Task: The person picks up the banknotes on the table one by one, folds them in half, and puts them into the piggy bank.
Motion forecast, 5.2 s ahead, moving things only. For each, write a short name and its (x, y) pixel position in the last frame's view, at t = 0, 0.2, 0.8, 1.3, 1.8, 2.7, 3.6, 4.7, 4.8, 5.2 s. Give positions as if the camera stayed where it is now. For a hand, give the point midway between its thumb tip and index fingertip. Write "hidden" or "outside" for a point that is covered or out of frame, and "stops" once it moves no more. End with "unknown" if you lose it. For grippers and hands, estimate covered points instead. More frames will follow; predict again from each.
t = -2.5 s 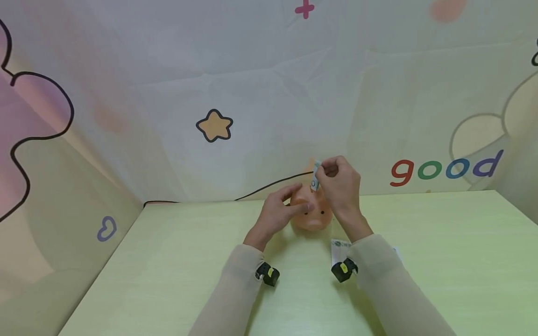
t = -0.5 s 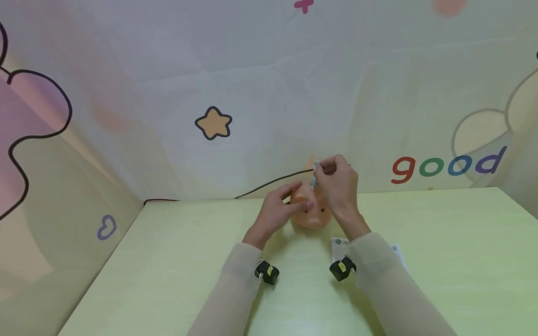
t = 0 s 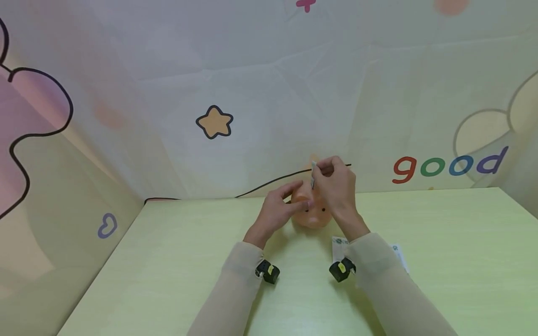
right hand: (316, 168) (316, 168) (315, 169) (316, 167) (316, 171) (316, 175) (316, 176) (314, 181) stops

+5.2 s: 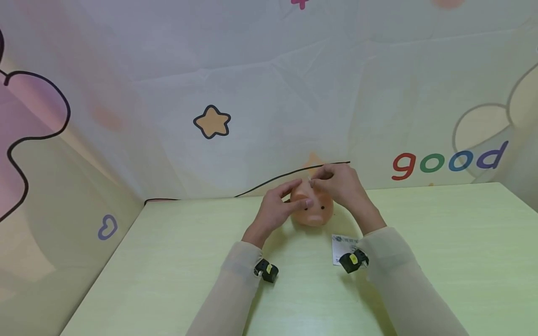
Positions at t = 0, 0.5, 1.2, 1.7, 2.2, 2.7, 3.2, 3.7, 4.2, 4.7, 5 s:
green and white 50 banknote: (344, 245) (344, 245) (344, 245) (344, 245) (344, 245) (344, 245) (344, 245) (344, 245) (344, 245) (344, 245) (373, 255)
left hand: (306, 188) (306, 188) (306, 188) (306, 188) (306, 188) (307, 188) (305, 186) (304, 180) (335, 220) (347, 235) (343, 235)
right hand: (312, 182) (313, 183) (313, 183) (313, 181) (312, 178) (314, 182) (313, 179) (324, 179) (344, 205) (368, 226) (376, 231)

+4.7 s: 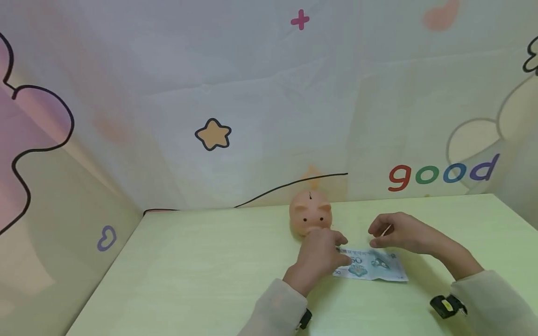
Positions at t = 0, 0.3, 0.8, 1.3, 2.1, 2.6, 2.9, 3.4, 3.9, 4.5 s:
green and white 50 banknote: (370, 264) (370, 265) (372, 269) (368, 267) (342, 222) (321, 199) (316, 197) (317, 202) (319, 205) (321, 208)
left hand: (345, 245) (342, 245) (341, 252) (340, 253) (314, 214) (297, 190) (301, 190) (311, 191) (316, 193) (315, 191)
right hand: (366, 236) (374, 241) (380, 248) (380, 245) (364, 204) (344, 184) (334, 184) (325, 187) (321, 190) (318, 193)

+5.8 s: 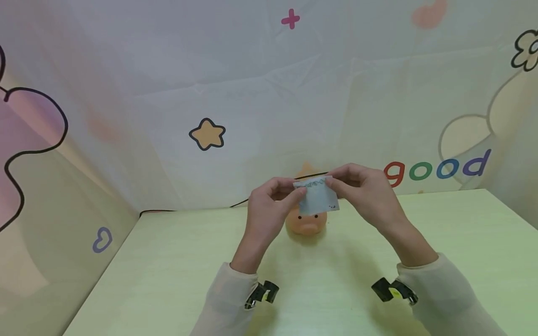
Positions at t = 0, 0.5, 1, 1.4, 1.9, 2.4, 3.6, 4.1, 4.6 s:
green and white 50 banknote: (317, 195) (315, 198) (315, 195) (317, 194) (319, 193) (319, 192) (324, 188) stops
left hand: (303, 187) (300, 189) (297, 186) (299, 188) (301, 191) (301, 193) (306, 199) (307, 201) (308, 207)
right hand: (326, 180) (324, 182) (326, 180) (329, 178) (330, 176) (331, 175) stops

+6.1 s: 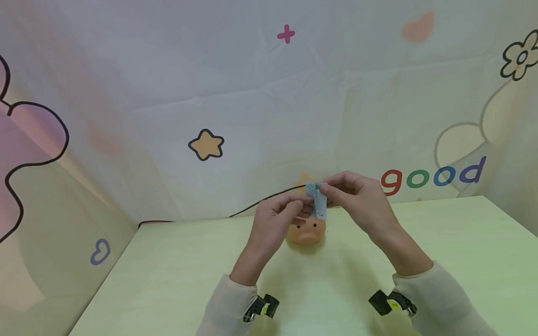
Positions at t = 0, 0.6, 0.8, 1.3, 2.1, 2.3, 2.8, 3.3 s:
green and white 50 banknote: (318, 201) (309, 207) (306, 207) (308, 208) (310, 208) (311, 206) (314, 204) (317, 198)
left hand: (309, 200) (306, 201) (304, 201) (299, 195) (298, 195) (300, 197) (304, 201) (309, 207)

